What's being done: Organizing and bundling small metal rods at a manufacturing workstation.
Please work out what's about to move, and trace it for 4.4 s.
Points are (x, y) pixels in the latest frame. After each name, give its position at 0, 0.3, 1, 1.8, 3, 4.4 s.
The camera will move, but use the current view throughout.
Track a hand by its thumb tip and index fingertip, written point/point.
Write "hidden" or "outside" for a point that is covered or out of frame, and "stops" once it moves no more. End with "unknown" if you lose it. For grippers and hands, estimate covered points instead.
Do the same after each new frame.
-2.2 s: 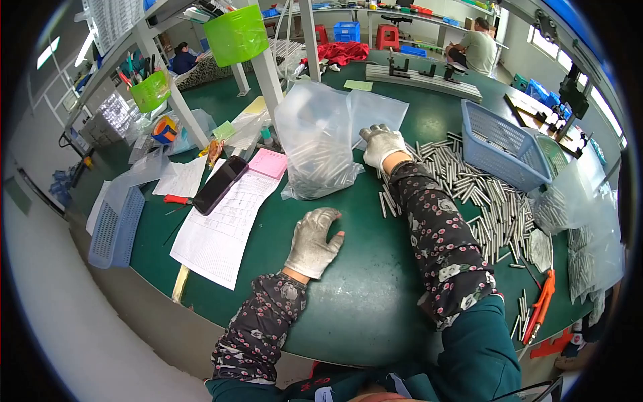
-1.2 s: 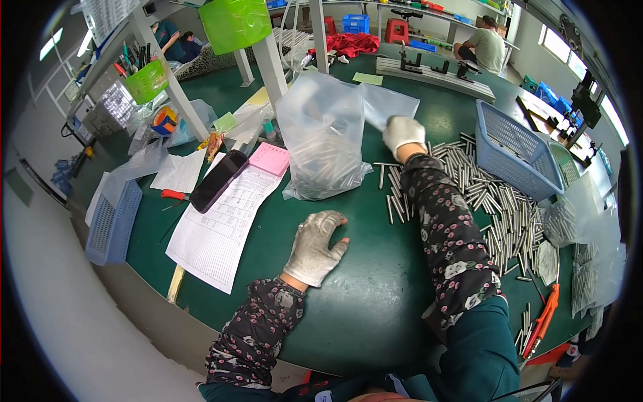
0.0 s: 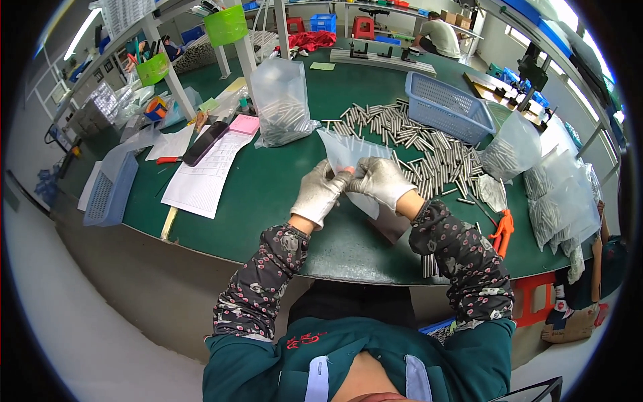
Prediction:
empty clear plastic bag: (354, 161) (342, 168) (331, 160) (332, 189) (304, 219) (308, 122)
clear bag of metal rods: (282, 106) (282, 106) (282, 106) (282, 106) (297, 85) (282, 79)
left hand: (348, 171)/(344, 173) (327, 163)/(327, 166) (328, 163)/(328, 168) (319, 206)/(315, 200) (289, 255)/(284, 249) (280, 173)/(274, 177)
right hand: (343, 189)/(358, 184) (344, 171)/(348, 179) (339, 178)/(344, 166) (370, 153)/(370, 153) (296, 118)/(312, 100) (356, 110)/(346, 93)

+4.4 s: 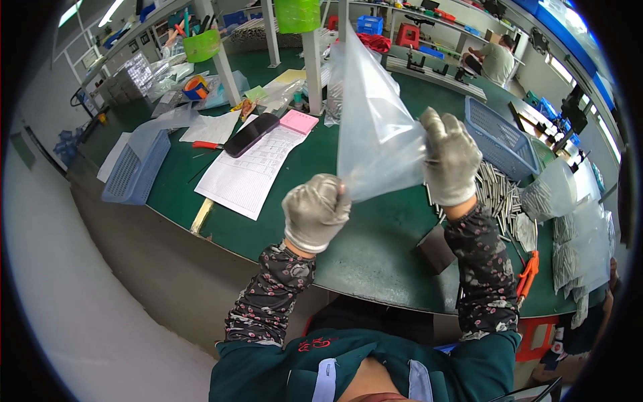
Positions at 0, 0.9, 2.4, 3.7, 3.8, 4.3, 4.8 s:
empty clear plastic bag: (374, 136) (330, 151) (363, 160) stops
small bunch of metal rods: (479, 291) (479, 291) (483, 291) (479, 283) (482, 284) (485, 276) (490, 263)
left hand: (341, 185)/(334, 189) (287, 186)/(268, 161) (462, 310)/(487, 268) (456, 277)/(464, 266) (463, 280)/(474, 268) stops
right hand: (429, 135)/(424, 116) (485, 294)/(490, 280) (478, 288)/(485, 272) (455, 291)/(482, 269) (464, 290)/(480, 271) (473, 290)/(482, 268) (478, 278)/(487, 263)

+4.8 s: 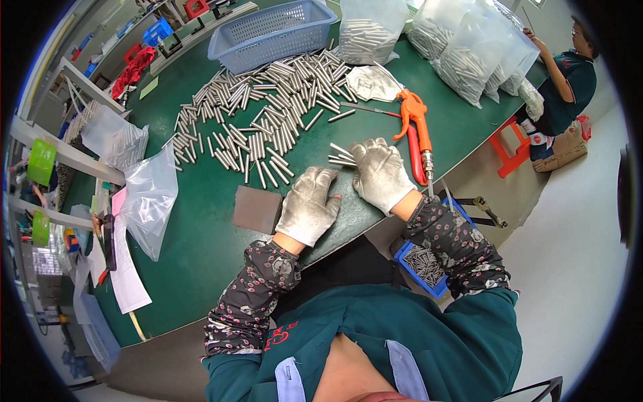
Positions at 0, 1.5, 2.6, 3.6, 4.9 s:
small bunch of metal rods: (345, 157) (377, 175) (386, 152) (440, 91) hidden
left hand: (335, 197)/(333, 175) (329, 176)/(332, 161) (373, 151)/(369, 125) (381, 160)/(384, 141) (377, 149)/(376, 130)
right hand: (359, 172)/(355, 150) (391, 196)/(388, 186) (382, 142)/(364, 130) (431, 80)/(430, 77) (412, 122)/(404, 105)

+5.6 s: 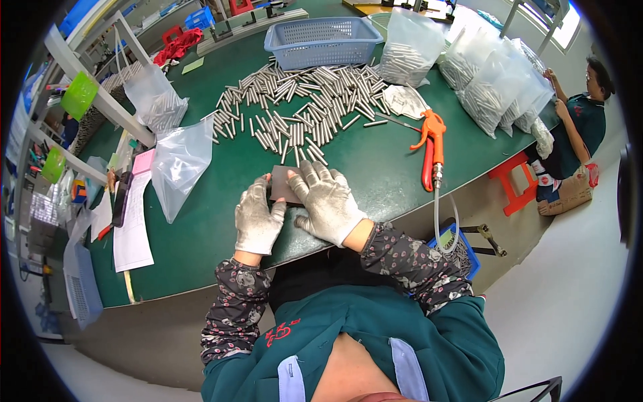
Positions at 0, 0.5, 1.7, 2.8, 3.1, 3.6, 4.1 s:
brown sanding block: (287, 185) (440, 107) (441, 115) stops
left hand: (279, 202)/(264, 176) (268, 183)/(255, 157) (314, 235)/(301, 189) (341, 230)/(331, 177) (349, 236)/(333, 184) (353, 229)/(339, 186) (351, 228)/(335, 181)
right hand: (300, 213)/(296, 169) (436, 116)/(447, 111) (317, 229)/(313, 188) (342, 209)/(333, 183) (370, 221)/(368, 183) (367, 221)/(368, 195) (362, 221)/(354, 185)

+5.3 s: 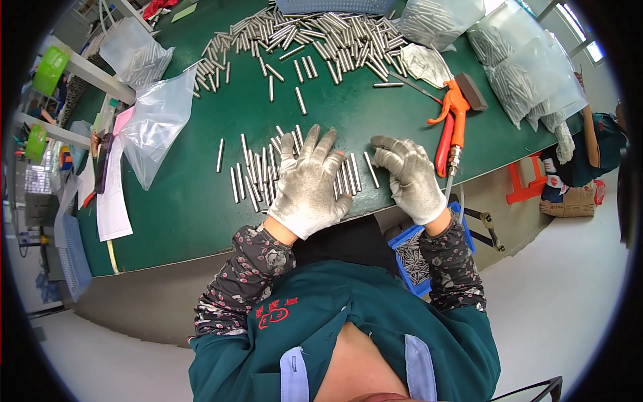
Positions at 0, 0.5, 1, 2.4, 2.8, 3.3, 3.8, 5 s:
batch of loose metal rods: (299, 173) (298, 174) (299, 175) (309, 176) (310, 174) (313, 175) (325, 179) (301, 183)
left hand: (343, 199)/(338, 155) (360, 202)/(347, 151) (335, 213)/(326, 160) (328, 209)/(321, 166) (331, 204)/(323, 149) (326, 174)/(331, 168) (323, 182)/(325, 173) (296, 216)/(285, 178)
right hand: (388, 171)/(374, 157) (369, 182)/(360, 164) (373, 167)/(372, 148) (363, 186)/(359, 159) (349, 196)/(338, 157) (375, 177)/(368, 153) (383, 178)/(376, 160) (337, 210)/(332, 166)

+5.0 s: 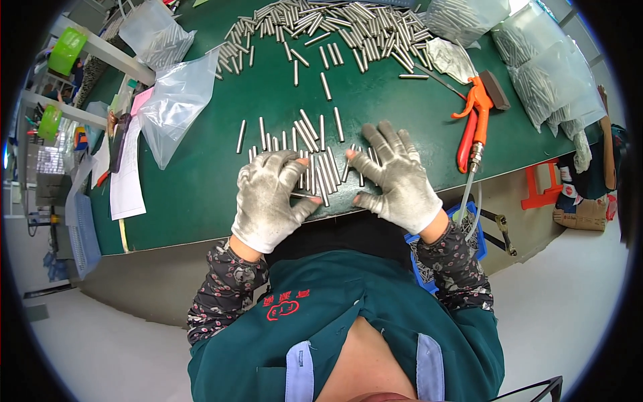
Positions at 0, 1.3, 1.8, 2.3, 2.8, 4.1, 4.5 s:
batch of loose metal rods: (321, 169) (310, 166) (296, 160) (290, 156) (304, 154) (310, 152) (294, 159)
left hand: (314, 202)/(306, 163) (312, 202)/(305, 164) (297, 205)/(295, 189) (281, 191)/(273, 179) (298, 178)/(289, 176) (281, 177)/(274, 176) (260, 181)/(250, 173)
right hand: (356, 199)/(354, 154) (337, 189)/(329, 161) (325, 175)/(325, 169) (319, 165)/(321, 158) (334, 165)/(341, 153) (338, 185)/(330, 166) (328, 184)/(315, 172)

